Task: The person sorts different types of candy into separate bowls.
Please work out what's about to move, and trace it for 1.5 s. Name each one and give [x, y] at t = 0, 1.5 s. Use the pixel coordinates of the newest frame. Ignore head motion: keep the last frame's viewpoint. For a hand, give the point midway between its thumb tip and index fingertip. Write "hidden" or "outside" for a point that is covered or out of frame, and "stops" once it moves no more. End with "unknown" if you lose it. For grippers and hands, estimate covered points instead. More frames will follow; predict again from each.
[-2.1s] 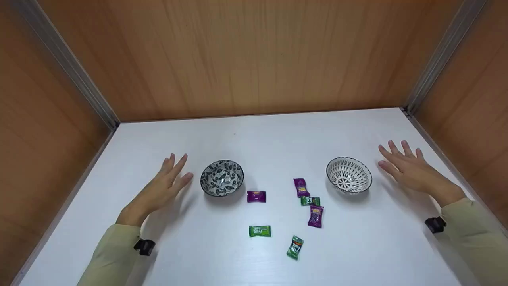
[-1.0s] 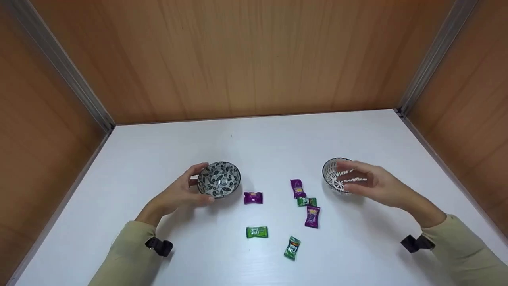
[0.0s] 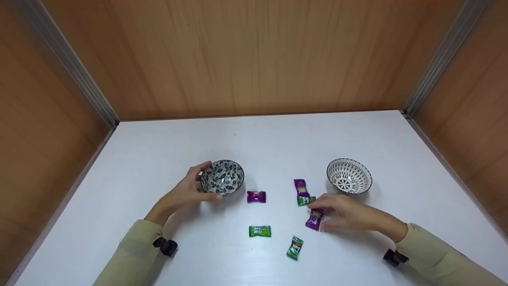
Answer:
purple wrapped candy: [314, 219] [300, 214]
right hand: [311, 218] [299, 217]

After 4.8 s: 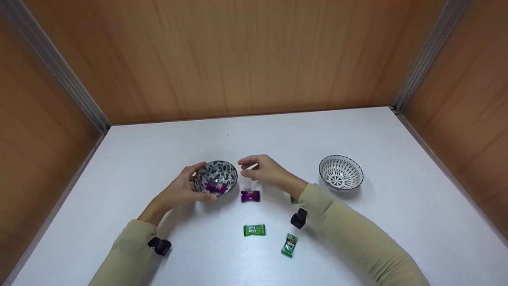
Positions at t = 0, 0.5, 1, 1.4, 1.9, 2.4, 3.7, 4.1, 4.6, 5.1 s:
purple wrapped candy: [250, 196] [250, 196] [250, 196] [251, 195] [252, 193] [251, 192] [237, 175] [233, 173] [223, 185] [223, 185]
right hand: [235, 169] [245, 183] [243, 190] [242, 192] [242, 193] [241, 192] [230, 172] [226, 170] [226, 168] [236, 166]

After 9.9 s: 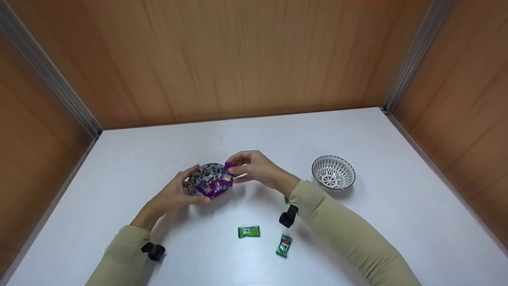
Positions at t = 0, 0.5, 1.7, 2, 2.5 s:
purple wrapped candy: [229, 174] [225, 176] [221, 183] stops

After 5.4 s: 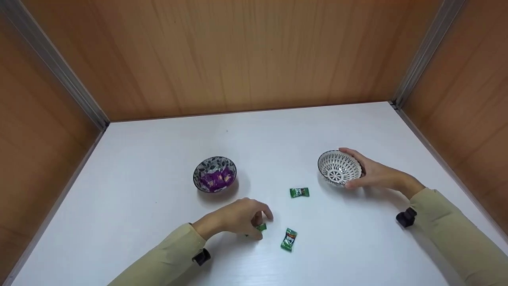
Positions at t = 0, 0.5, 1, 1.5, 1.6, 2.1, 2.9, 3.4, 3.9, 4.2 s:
light green wrapped candy: [259, 228] [264, 223] [286, 208] [315, 190] [317, 188] [322, 166] [324, 163] [323, 167] [333, 175] [333, 175]
left hand: [262, 231] [265, 227] [285, 210] [314, 191] [317, 188] [321, 165] [323, 162] [322, 162] [320, 163] [318, 165]

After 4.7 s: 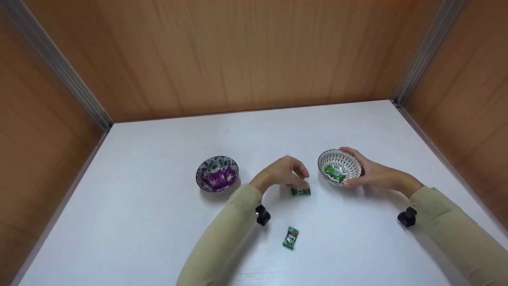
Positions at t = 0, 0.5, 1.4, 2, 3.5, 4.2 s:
dark green wrapped candy: [301, 191] [302, 193] [305, 193] [307, 189] [323, 166] [333, 162]
left hand: [304, 182] [302, 194] [305, 196] [306, 192] [323, 168] [333, 163]

